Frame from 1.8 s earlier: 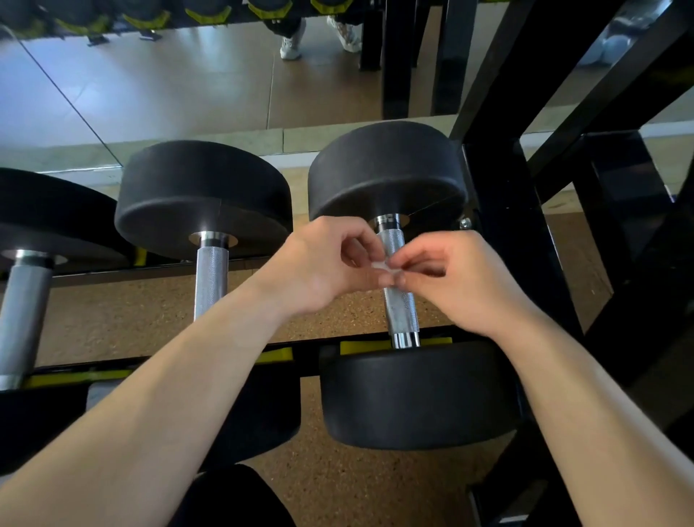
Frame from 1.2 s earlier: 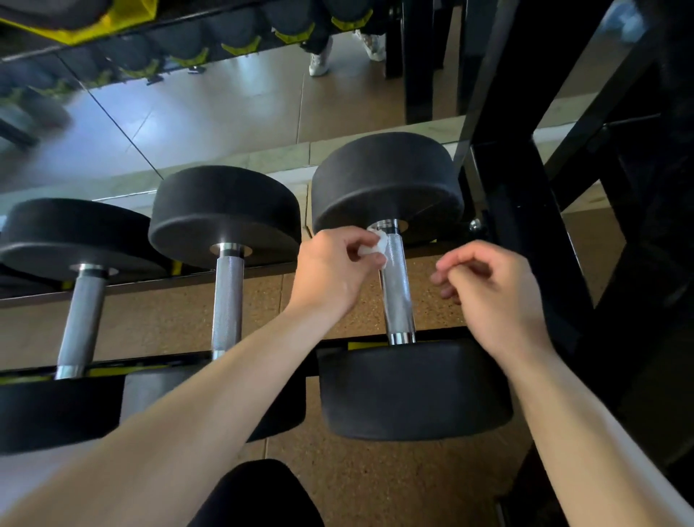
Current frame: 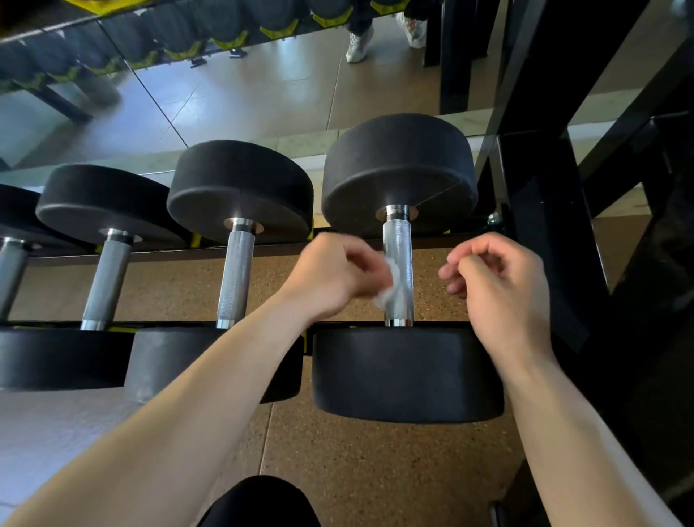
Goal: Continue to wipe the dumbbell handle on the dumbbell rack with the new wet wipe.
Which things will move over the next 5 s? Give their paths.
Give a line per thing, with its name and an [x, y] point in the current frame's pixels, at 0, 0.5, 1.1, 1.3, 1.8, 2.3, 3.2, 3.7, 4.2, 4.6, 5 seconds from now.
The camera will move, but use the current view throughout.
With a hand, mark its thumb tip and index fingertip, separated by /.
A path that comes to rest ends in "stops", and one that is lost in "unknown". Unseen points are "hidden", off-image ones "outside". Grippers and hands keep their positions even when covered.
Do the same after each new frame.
white wet wipe: [388, 283] [396, 266] [409, 265] [408, 252] [411, 243] [411, 234] [407, 268] [403, 305] [399, 263] [397, 265] [408, 243]
left hand: [390, 282]/[386, 278] [395, 256]/[393, 251] [413, 260]/[413, 240] [384, 244]/[395, 236] [351, 242]/[365, 235] [356, 243]/[370, 238] stops
right hand: [463, 259]/[446, 260] [466, 258]/[449, 261] [418, 255]/[410, 240] [407, 257]/[407, 234] [415, 239]/[413, 227] [407, 235]/[405, 230] [395, 253]/[400, 247] [385, 287]/[386, 282] [389, 244]/[394, 239] [396, 274]/[399, 248] [410, 241]/[406, 234]

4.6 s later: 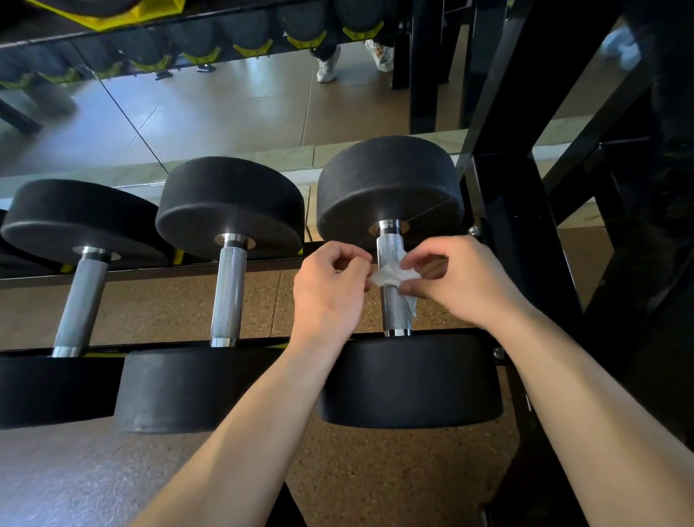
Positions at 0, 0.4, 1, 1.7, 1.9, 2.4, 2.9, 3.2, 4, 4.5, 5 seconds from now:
white wet wipe: [395, 277] [403, 255] [393, 321] [393, 284] [378, 262] [385, 254] [381, 272] [389, 313] [382, 285] [391, 294] [195, 261]
left hand: [358, 259]/[371, 254] [358, 259]/[371, 255] [360, 262]/[373, 255] [382, 265]/[386, 257] [375, 251]/[372, 237] [385, 251]/[388, 238] [386, 266]/[387, 256] [392, 320]/[380, 312] [381, 284]/[375, 280] [398, 288]/[388, 278] [195, 255]/[187, 252]
right hand: [394, 286]/[395, 261] [405, 254]/[401, 247] [402, 327]/[403, 318] [386, 264]/[390, 251] [418, 248]/[397, 231] [441, 267]/[424, 259] [439, 262]/[425, 262] [438, 261]/[426, 260] [437, 261]/[425, 260] [430, 260]/[422, 255] [234, 282]/[230, 266]

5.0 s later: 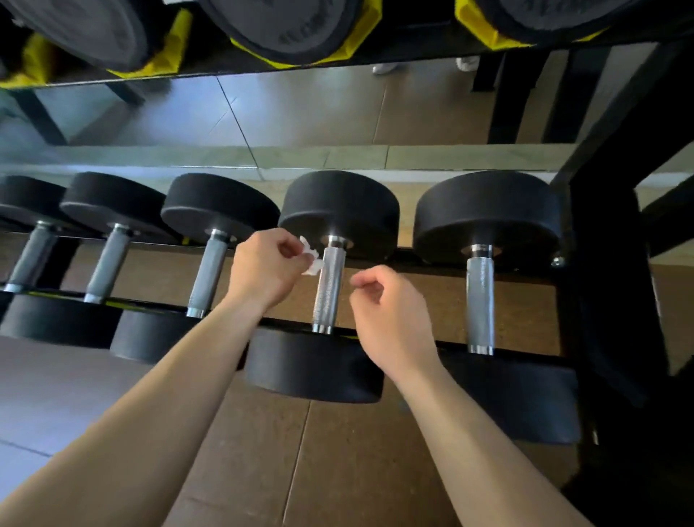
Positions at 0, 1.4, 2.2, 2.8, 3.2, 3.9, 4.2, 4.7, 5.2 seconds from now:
white wet wipe: [311, 258] [326, 275] [317, 304] [319, 288] [330, 294] [331, 250] [322, 279] [329, 270] [324, 272]
left hand: [312, 253]/[305, 248] [330, 272]/[325, 268] [312, 311]/[308, 309] [322, 287]/[316, 284] [329, 296]/[330, 287] [280, 261]/[291, 257] [283, 263]/[295, 259] stops
right hand: [356, 284]/[351, 270] [352, 299]/[338, 305] [352, 298]/[338, 306] [348, 296]/[335, 300] [335, 294]/[337, 272] [335, 255]/[334, 244] [322, 277]/[322, 267] [329, 265]/[330, 257] [320, 267]/[323, 260]

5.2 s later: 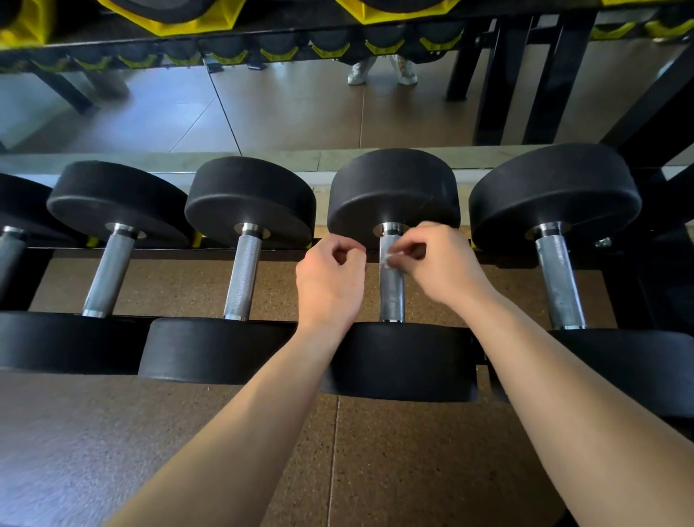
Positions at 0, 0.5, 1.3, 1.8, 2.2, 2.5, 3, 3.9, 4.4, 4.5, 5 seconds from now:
white wet wipe: [389, 261] [393, 277] [406, 257] [404, 247] [401, 281] [397, 285] [392, 307] [405, 299] [382, 259] [383, 258] [380, 279]
left hand: [352, 250]/[366, 245] [352, 251]/[366, 246] [354, 250]/[366, 247] [352, 250]/[366, 245] [353, 251]/[366, 246] [352, 251]/[366, 247] [353, 252]/[366, 248] [358, 249]/[369, 245] [384, 254]/[392, 250] [377, 252]/[380, 245] [379, 279]/[380, 278]
right hand: [386, 255]/[387, 248] [388, 275]/[390, 268] [408, 244]/[409, 241] [408, 246]/[409, 232] [401, 280]/[399, 268] [394, 286]/[394, 275] [389, 308]/[389, 297] [399, 296]/[402, 290] [384, 252]/[384, 241] [405, 251]/[403, 240] [433, 268]/[422, 272]

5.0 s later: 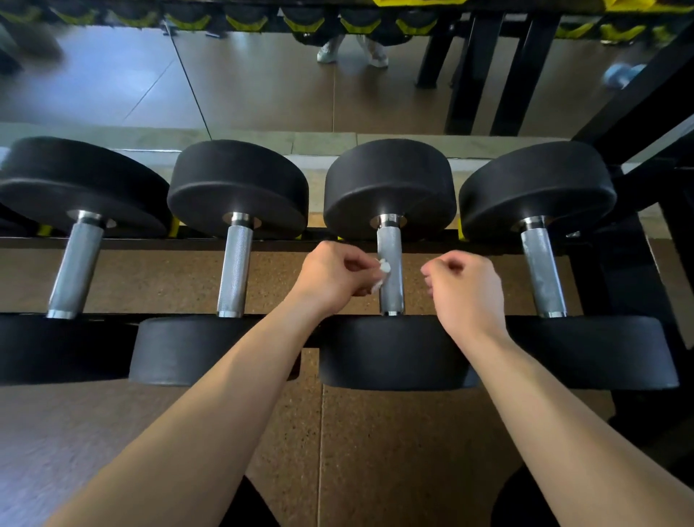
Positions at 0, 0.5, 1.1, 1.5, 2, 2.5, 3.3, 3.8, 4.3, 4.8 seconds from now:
white wet wipe: [382, 272] [386, 291] [405, 271] [411, 276] [400, 268] [375, 289] [205, 249] [230, 235] [230, 238] [223, 269]
left hand: [380, 271]/[381, 270] [383, 294]/[380, 291] [406, 271]/[403, 267] [409, 274]/[410, 271] [392, 269]/[392, 266] [366, 291]/[372, 286] [199, 247]/[199, 237] [223, 236]/[227, 225] [226, 241]/[226, 233] [226, 265]/[224, 260]
right hand: [434, 260]/[422, 264] [434, 261]/[421, 266] [435, 262]/[422, 270] [436, 261]/[424, 271] [435, 260]/[422, 267] [435, 259]/[425, 266] [238, 267]/[237, 262] [254, 273]/[239, 277] [250, 272]/[237, 280] [253, 271]/[236, 282]

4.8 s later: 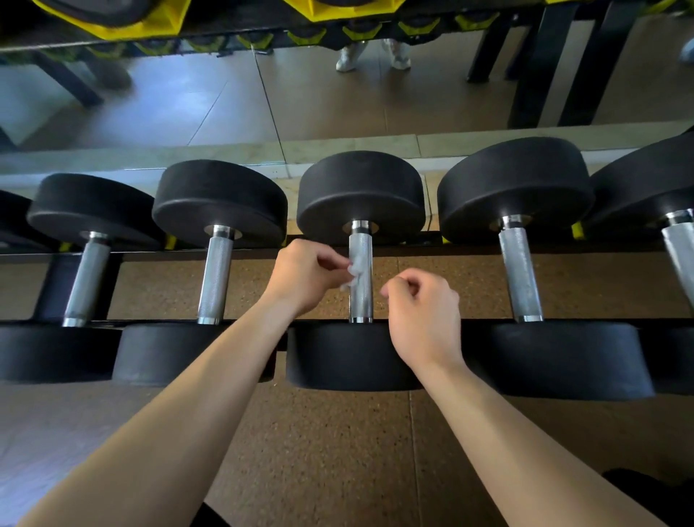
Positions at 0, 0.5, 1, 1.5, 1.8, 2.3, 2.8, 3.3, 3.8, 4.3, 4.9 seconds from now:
white wet wipe: [352, 276] [354, 288] [352, 270] [366, 240] [368, 299] [369, 302] [362, 263] [362, 260] [371, 248] [371, 259] [372, 297]
left hand: [354, 271]/[353, 267] [354, 285]/[350, 278] [357, 269]/[355, 262] [363, 241]/[366, 236] [364, 295]/[366, 291] [364, 300]/[367, 294] [350, 261]/[357, 253] [324, 253]/[336, 247] stops
right hand: [397, 277]/[381, 289] [399, 278]/[383, 292] [399, 276]/[384, 292] [400, 278]/[384, 293] [398, 277]/[383, 290] [392, 276]/[383, 269] [359, 260]/[361, 248] [359, 257]/[360, 251] [367, 242]/[365, 237] [366, 251]/[367, 248] [363, 289]/[369, 284]

